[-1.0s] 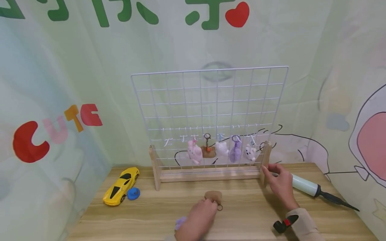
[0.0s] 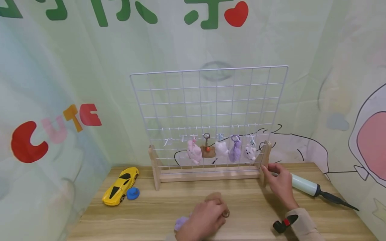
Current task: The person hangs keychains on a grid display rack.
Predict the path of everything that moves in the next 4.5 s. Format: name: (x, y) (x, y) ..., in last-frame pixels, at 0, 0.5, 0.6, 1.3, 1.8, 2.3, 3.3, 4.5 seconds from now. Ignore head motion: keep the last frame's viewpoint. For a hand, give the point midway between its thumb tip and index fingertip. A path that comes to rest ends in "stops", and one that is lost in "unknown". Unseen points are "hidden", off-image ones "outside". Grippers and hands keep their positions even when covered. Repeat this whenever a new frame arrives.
brown plush keychain: (214, 197) (214, 198) (213, 198) (216, 201) (205, 182) (187, 170) (183, 158) (182, 155)
left hand: (218, 214) (218, 212) (219, 212) (210, 191) (194, 172) (177, 159) (173, 145) (172, 144)

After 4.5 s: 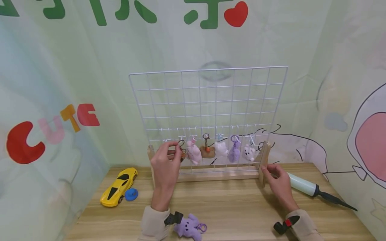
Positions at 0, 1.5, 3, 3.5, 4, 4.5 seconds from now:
purple plush bear keychain: (189, 228) (197, 233) (185, 194) (177, 180) (172, 170) (164, 167)
left hand: (171, 144) (197, 231) (180, 183) (172, 165) (166, 153) (153, 149)

